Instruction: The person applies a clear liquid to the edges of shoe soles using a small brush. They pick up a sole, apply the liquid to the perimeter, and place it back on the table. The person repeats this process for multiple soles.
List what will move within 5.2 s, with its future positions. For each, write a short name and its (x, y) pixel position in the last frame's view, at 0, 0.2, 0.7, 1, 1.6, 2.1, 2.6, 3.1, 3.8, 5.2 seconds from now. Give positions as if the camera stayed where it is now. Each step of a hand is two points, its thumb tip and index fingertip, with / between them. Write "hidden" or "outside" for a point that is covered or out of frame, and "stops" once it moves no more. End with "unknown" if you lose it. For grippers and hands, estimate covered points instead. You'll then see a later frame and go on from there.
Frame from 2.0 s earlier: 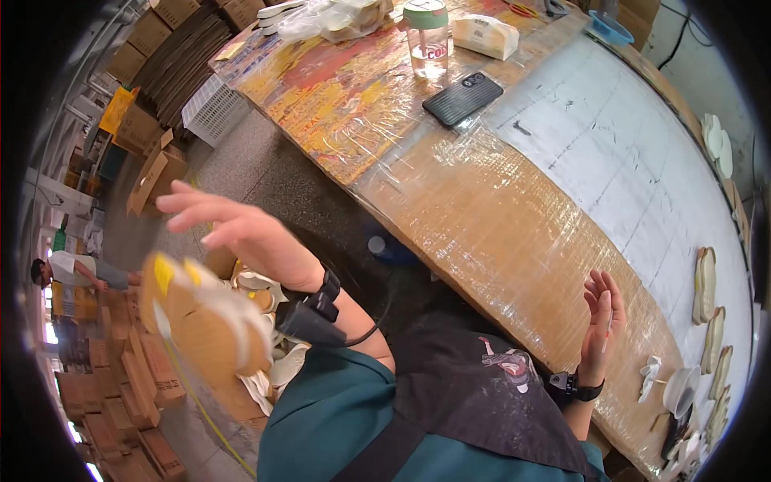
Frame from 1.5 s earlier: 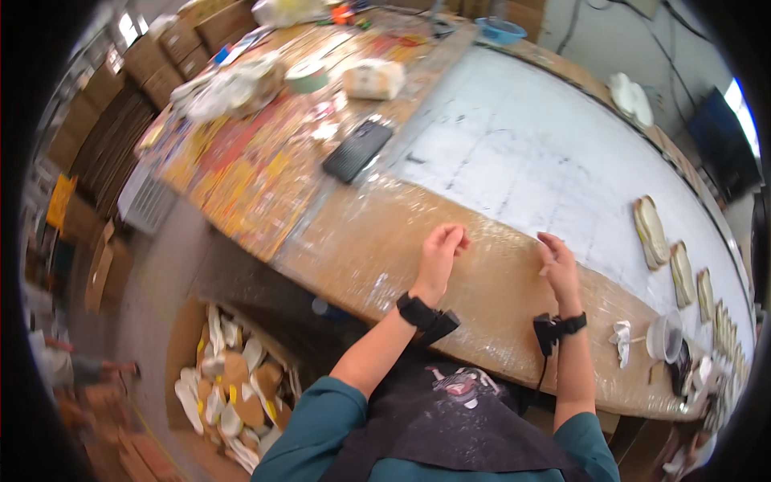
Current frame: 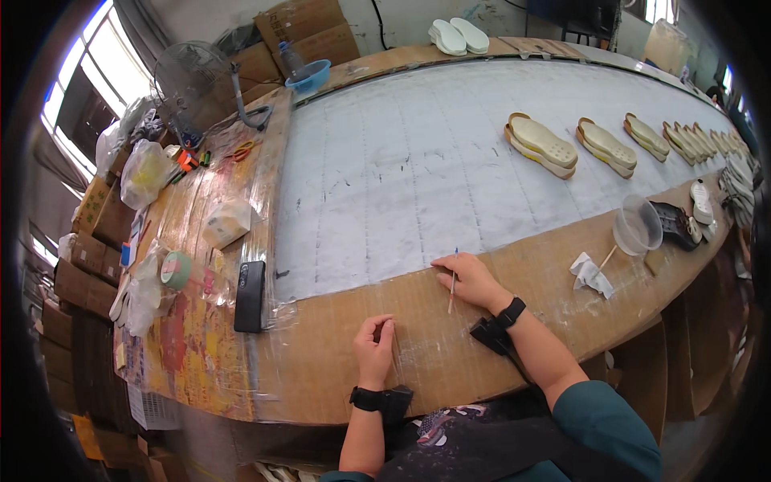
right hand: (442, 278)/(437, 264) (442, 277)/(437, 263) (442, 277)/(437, 262) (442, 277)/(437, 262) (444, 279)/(437, 263) (443, 277)/(437, 263) (443, 277)/(436, 263) (444, 275)/(438, 261) (442, 267)/(436, 257) (445, 260)/(441, 255)

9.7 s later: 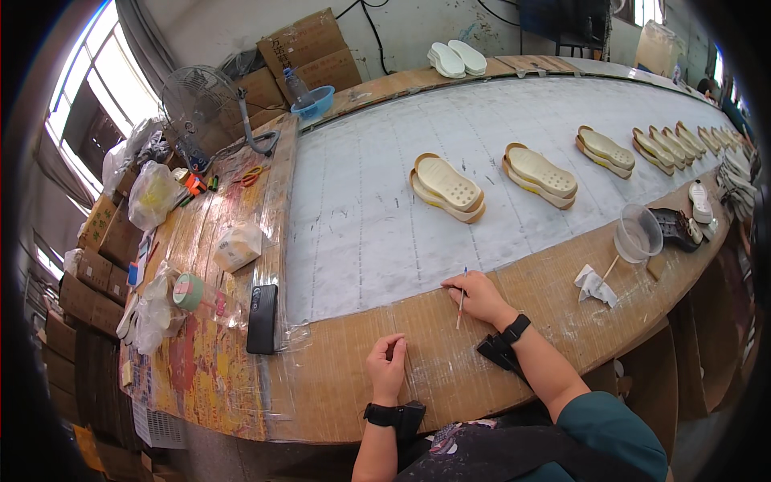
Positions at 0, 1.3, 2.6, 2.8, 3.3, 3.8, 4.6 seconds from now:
pair of cream and tan shoe soles: (447, 188) (447, 188) (404, 217) (390, 280) (428, 350) (439, 370) (411, 374)
thin pen-like applicator with blue tip: (461, 299) (465, 298) (445, 240) (457, 263) (500, 360) (500, 361) (461, 391)
left hand: (401, 341)/(402, 337) (405, 340)/(405, 336) (409, 336)/(408, 330) (412, 335)/(387, 317) (441, 378)/(417, 346) (418, 378)/(410, 343) (375, 363)/(401, 340)
right hand: (454, 291)/(447, 285) (456, 290)/(450, 284) (437, 223)/(435, 217) (446, 296)/(437, 278) (474, 356)/(452, 337) (472, 355)/(449, 343) (430, 420)/(444, 338)

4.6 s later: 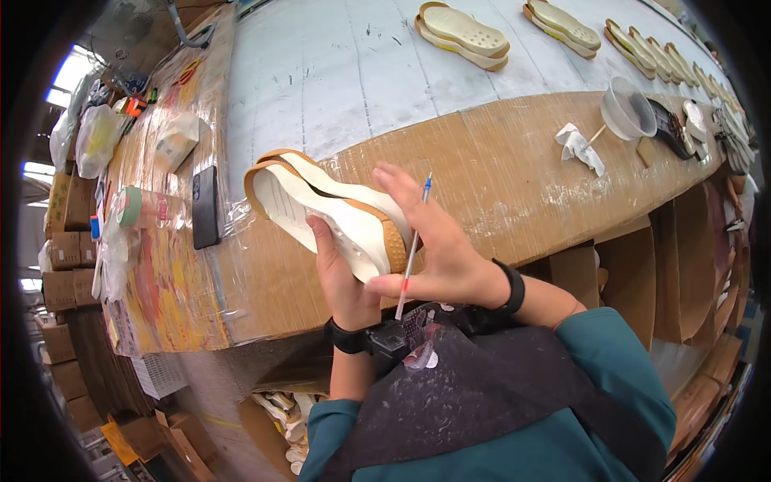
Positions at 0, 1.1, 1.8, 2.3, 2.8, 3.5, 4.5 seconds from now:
pair of cream and tan shoe soles: (331, 214) (310, 222) (278, 219) (266, 234) (261, 246) (306, 223) (378, 209)
pair of cream and tan shoe soles: (461, 35) (461, 35) (461, 35) (461, 35) (461, 35) (461, 35) (397, 47)
thin pen-like applicator with blue tip: (413, 247) (467, 246) (460, 247) (444, 237) (471, 227) (446, 260) (440, 48)
left hand: (309, 222)/(341, 192) (293, 254)/(337, 207) (296, 267)/(292, 233) (289, 281)/(290, 241) (315, 272)/(286, 246) (304, 260)/(324, 211) (371, 234)/(349, 206)
right hand: (378, 288)/(385, 174) (416, 274)/(387, 191) (413, 235)/(395, 212) (407, 222)/(405, 206) (423, 222)/(415, 208) (406, 259)/(387, 217) (425, 52)/(433, 47)

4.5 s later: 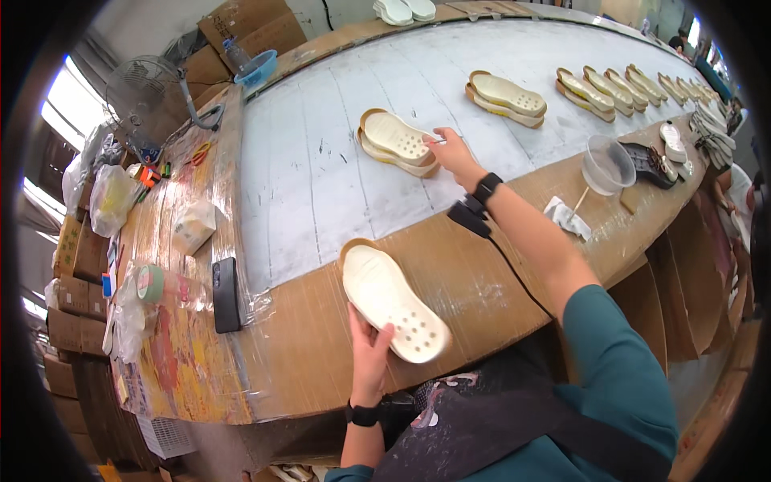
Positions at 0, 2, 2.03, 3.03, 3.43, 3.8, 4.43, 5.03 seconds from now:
pair of cream and tan shoe soles: (392, 301) (383, 257) (383, 257) (383, 257) (383, 257) (383, 257) (383, 257) (356, 330)
pair of cream and tan shoe soles: (398, 142) (359, 358) (361, 358) (393, 346) (389, 350) (343, 367) (359, 335) (291, 390)
thin pen-like applicator with blue tip: (436, 140) (424, 325) (423, 325) (420, 335) (432, 343) (470, 335) (469, 315) (413, 350)
left hand: (387, 326)/(365, 300) (332, 341)/(357, 304) (330, 339)/(355, 303) (334, 333)/(350, 295) (322, 340)/(333, 307) (315, 329)/(349, 292) (363, 325)/(365, 296) (321, 356)/(347, 325)
right hand: (423, 145)/(430, 139) (383, 335)/(359, 279) (381, 332)/(357, 278) (374, 361)/(384, 269) (392, 342)/(389, 271) (432, 334)/(405, 302) (432, 300)/(423, 269) (387, 377)/(363, 314)

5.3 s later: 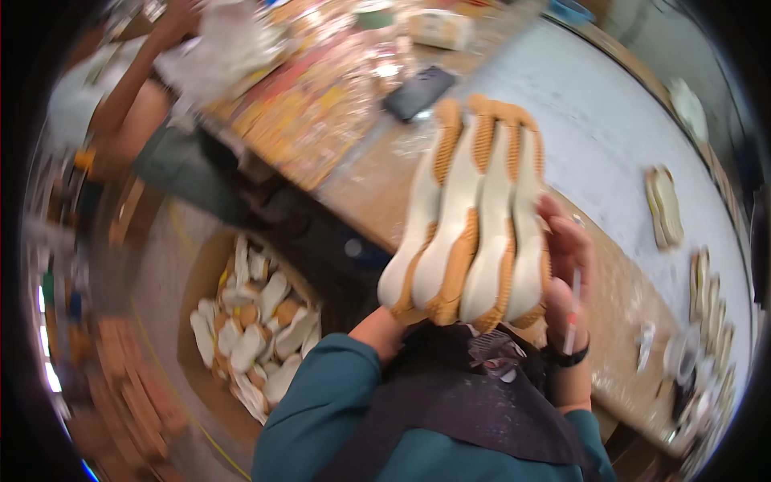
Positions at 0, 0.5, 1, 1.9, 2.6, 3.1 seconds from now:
pair of cream and tan shoe soles: (510, 214) (184, 314) hidden hidden hidden hidden
pair of cream and tan shoe soles: (440, 214) (162, 320) hidden hidden hidden hidden
thin pen-like applicator with blue tip: (573, 295) (584, 245) (599, 259) (590, 230) (576, 235) (582, 238)
left hand: (454, 214)/(488, 204) (175, 286)/(139, 242) (490, 202)/(497, 197) (487, 252)/(492, 248) (492, 247)/(493, 245) (502, 254)/(502, 251)
right hand: (547, 289)/(553, 218) (569, 212)/(555, 191) (575, 229)/(565, 217) (588, 214)/(586, 209) (580, 223)/(577, 219) (581, 229)/(582, 220)

